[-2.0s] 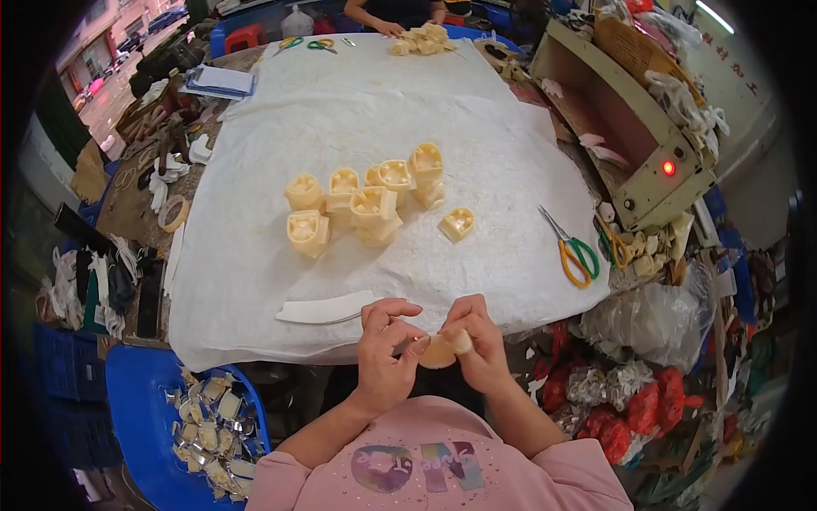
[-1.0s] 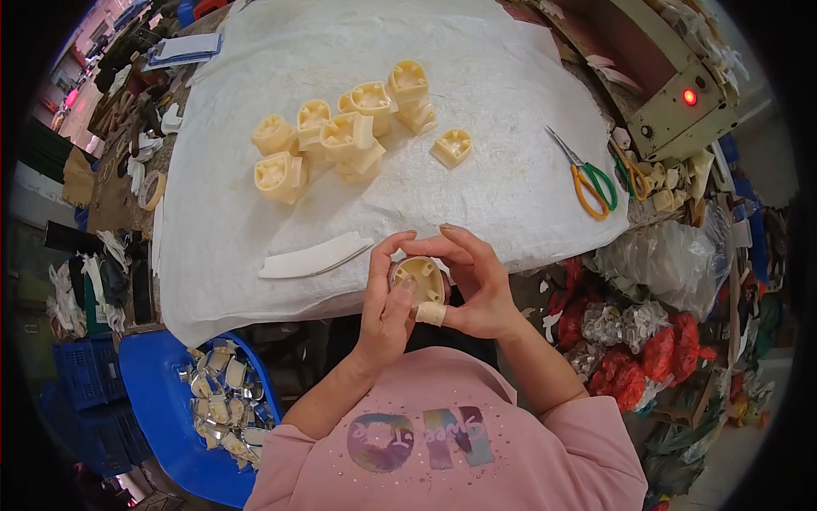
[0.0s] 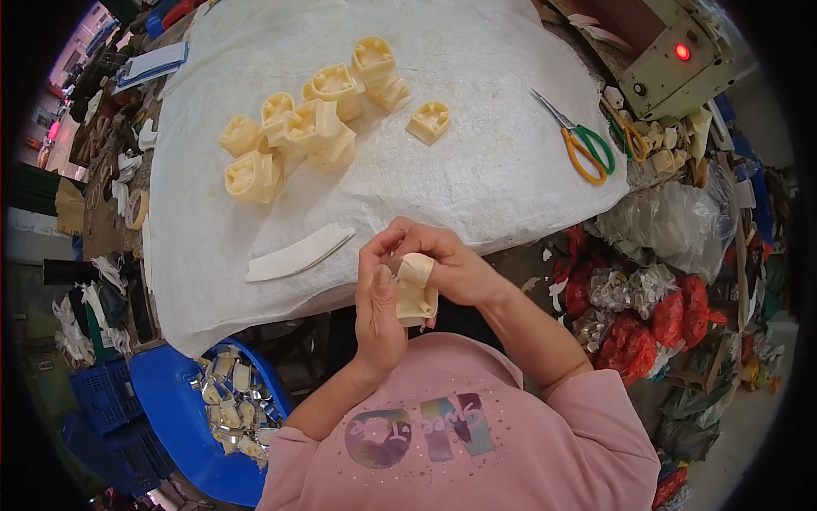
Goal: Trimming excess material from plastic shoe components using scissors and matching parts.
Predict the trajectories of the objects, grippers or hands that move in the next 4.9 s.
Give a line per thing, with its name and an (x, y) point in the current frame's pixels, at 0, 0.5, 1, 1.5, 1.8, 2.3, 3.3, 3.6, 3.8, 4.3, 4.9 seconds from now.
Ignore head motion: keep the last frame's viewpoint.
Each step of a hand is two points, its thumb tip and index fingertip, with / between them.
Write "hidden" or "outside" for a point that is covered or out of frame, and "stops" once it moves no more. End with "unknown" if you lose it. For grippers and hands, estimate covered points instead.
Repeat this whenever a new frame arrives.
cream plastic heel with silver covering: (414, 294) (389, 276) (401, 270) (412, 287) (424, 301) (394, 271) (406, 280) (408, 292) (408, 285) (410, 271) (400, 268)
left hand: (376, 265)/(396, 228) (362, 254)/(377, 234) (411, 299)/(377, 227) (414, 308)/(387, 238) (426, 313)/(402, 238) (356, 257)/(378, 217) (402, 295)/(388, 246) (409, 308)/(398, 261) (411, 298)/(389, 260) (418, 278)/(395, 243) (410, 277)/(396, 246)
right hand: (402, 266)/(391, 269) (411, 274)/(381, 242) (418, 251)/(393, 237) (418, 255)/(400, 246) (400, 282)/(399, 278) (425, 270)/(391, 239) (426, 246)/(409, 241) (415, 269)/(417, 266) (422, 252)/(409, 255) (434, 236)/(409, 238) (418, 259)/(398, 227)

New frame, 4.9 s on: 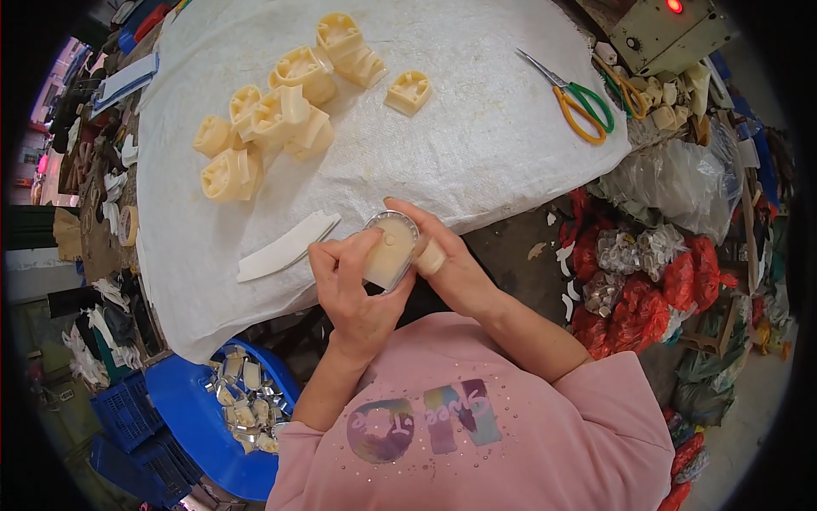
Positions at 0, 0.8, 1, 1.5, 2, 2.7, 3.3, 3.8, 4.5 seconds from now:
cream plastic heel with silver covering: (391, 250) (389, 250) (391, 253) (394, 239) (360, 230) (404, 232) (409, 211) (407, 213) (403, 214)
scissors with green and orange handles: (569, 96) (569, 96) (569, 96) (569, 96) (569, 96) (569, 96) (570, 97) (500, 248) (479, 249)
left hand: (404, 259)/(381, 229) (411, 259)/(377, 217) (406, 262)/(382, 226) (404, 254)/(370, 201) (318, 244)/(350, 196) (409, 256)/(391, 196) (404, 240)/(398, 189) (413, 236)/(392, 191) (411, 235)/(393, 190)
right hand: (408, 240)/(386, 207) (414, 231)/(393, 214) (410, 231)/(393, 211) (414, 224)/(399, 198) (437, 223)/(422, 195) (445, 229)/(440, 207) (590, 126)/(580, 88) (497, 284)/(483, 258) (482, 281)/(461, 262)

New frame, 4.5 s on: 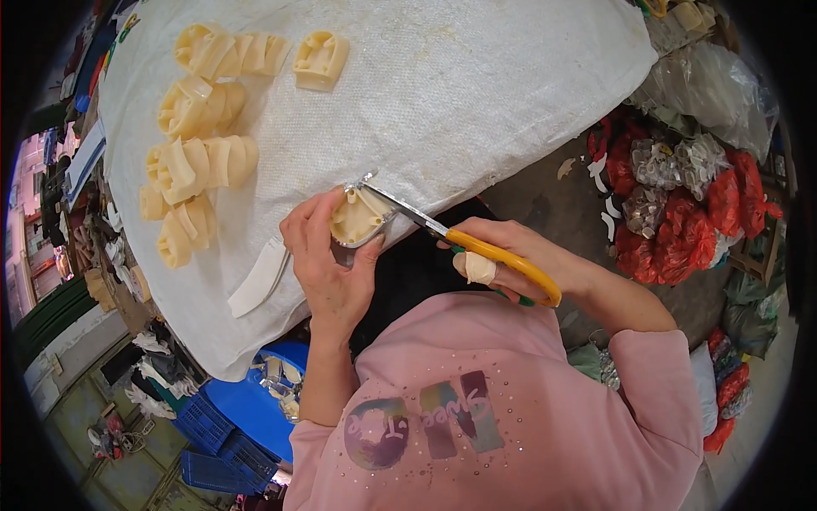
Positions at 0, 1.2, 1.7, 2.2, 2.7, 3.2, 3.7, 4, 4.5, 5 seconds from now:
scissors with green and orange handles: (460, 240) (501, 220) (490, 213) (492, 204) (523, 160) (518, 166) (487, 133) (449, 102) (400, 117) (433, 80)
left hand: (378, 234)/(337, 191) (351, 240)/(340, 184) (354, 241)/(345, 188) (358, 235)/(343, 184) (357, 236)/(342, 184) (369, 235)/(335, 184) (356, 238)/(332, 188) (362, 235)/(337, 186) (373, 229)/(333, 184) (366, 235)/(335, 188)
right hand: (473, 276)/(445, 252) (521, 237)/(504, 196) (520, 218)/(500, 190) (522, 211)/(506, 183) (561, 175)/(523, 134) (496, 203)/(467, 116) (460, 171)/(427, 101) (436, 132)/(402, 78) (380, 150)/(361, 97) (397, 112)/(372, 60)

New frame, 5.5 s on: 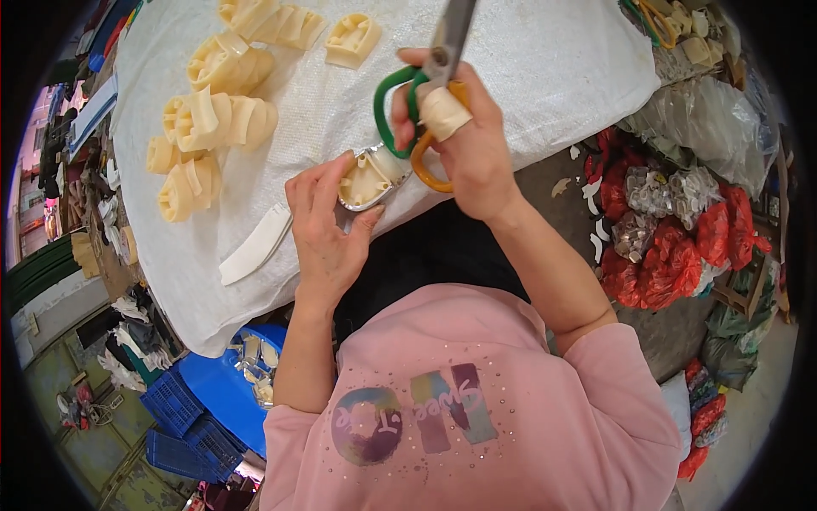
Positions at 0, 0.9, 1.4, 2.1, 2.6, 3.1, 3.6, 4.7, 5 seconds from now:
cream plastic heel with silver covering: (370, 179) (368, 177) (369, 178) (371, 175) (371, 177) (372, 174) (375, 171) (245, 310) (252, 383)
scissors with green and orange handles: (434, 82) (494, 85) (464, 84) (440, 55) (437, 73) (470, 100) (449, 92) (550, 25) (550, 25)
left hand: (371, 209)/(351, 157) (370, 208)/(353, 155) (370, 209)/(352, 155) (375, 208)/(354, 157) (373, 207)/(353, 156) (371, 204)/(353, 154) (372, 204)/(354, 153) (262, 314)/(229, 313) (264, 380)/(246, 391)
right hand: (422, 97)/(398, 61) (480, 107)/(430, 66) (475, 94)/(424, 59) (436, 64)/(390, 24) (427, 79)/(391, 50) (449, 130)/(420, 77) (435, 119)/(410, 80) (449, 73)/(429, 50) (319, 207)/(293, 205)

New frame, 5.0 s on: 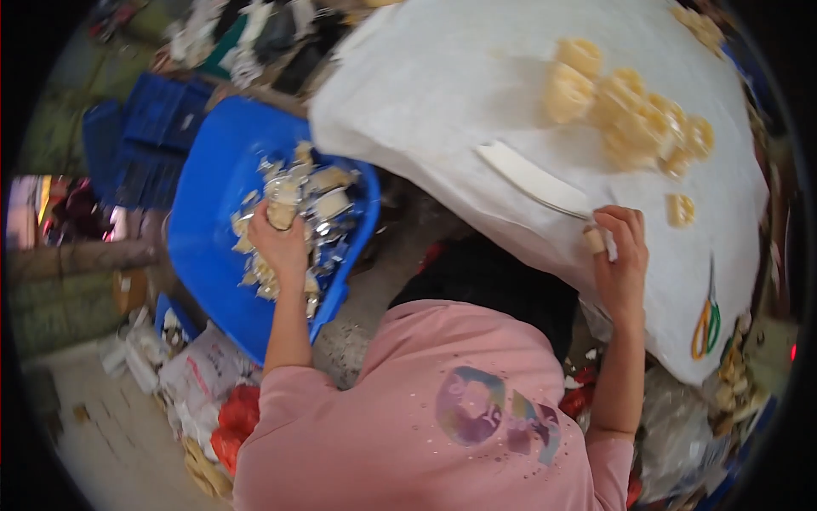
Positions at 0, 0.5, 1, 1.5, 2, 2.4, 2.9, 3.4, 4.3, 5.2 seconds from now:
curved white and silver strip: (534, 181) (534, 181) (534, 181) (526, 172) (684, 183) (634, 236) (578, 212) (574, 225) (606, 230) (589, 243)
cream plastic heel block: (680, 210) (680, 210) (680, 210) (680, 210) (680, 210) (680, 210) (680, 210) (696, 214) (644, 293) (616, 271)
left hand: (294, 217)/(266, 202) (460, 222)/(462, 201) (479, 226)/(486, 209) (514, 223)/(529, 205) (520, 223)/(533, 200) (594, 276)/(599, 245) (574, 195)/(590, 194) (571, 208)/(588, 212) (599, 224)/(616, 226) (589, 238)/(607, 226)
right hand: (594, 236)/(599, 219) (554, 195)/(549, 180) (552, 200)/(548, 191) (557, 198)/(549, 179) (675, 205)/(684, 196) (643, 249)/(659, 248) (678, 241)/(691, 216) (683, 224)/(696, 213) (626, 289)/(663, 282) (604, 282)/(630, 266)

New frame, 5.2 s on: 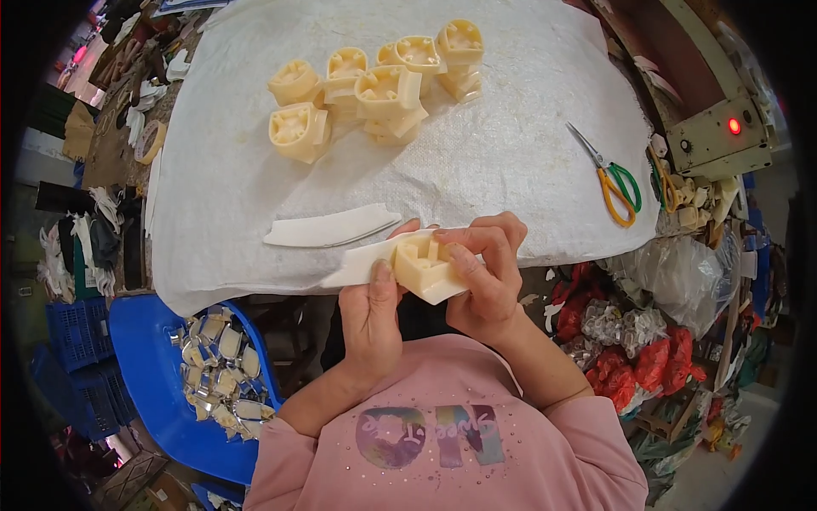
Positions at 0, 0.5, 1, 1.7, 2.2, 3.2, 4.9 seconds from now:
curved white and silver strip: (389, 257) (402, 244) (423, 249) (414, 258) (413, 261) hidden (455, 262)
cream plastic heel block: (429, 266) (424, 258) (435, 263) (428, 277) (433, 280) (452, 305) (451, 281)
left hand: (376, 260)/(404, 221) (374, 260)/(389, 244) (398, 268)/(409, 251) (403, 269)/(432, 249) (419, 283)/(429, 259) (445, 304)/(422, 290) (432, 306)/(436, 307)
right hand: (444, 270)/(441, 248) (446, 281)/(424, 267) (450, 285)/(440, 274) (443, 296)/(430, 284) (445, 294)/(434, 286) (458, 307)/(437, 298) (500, 273)/(476, 262)

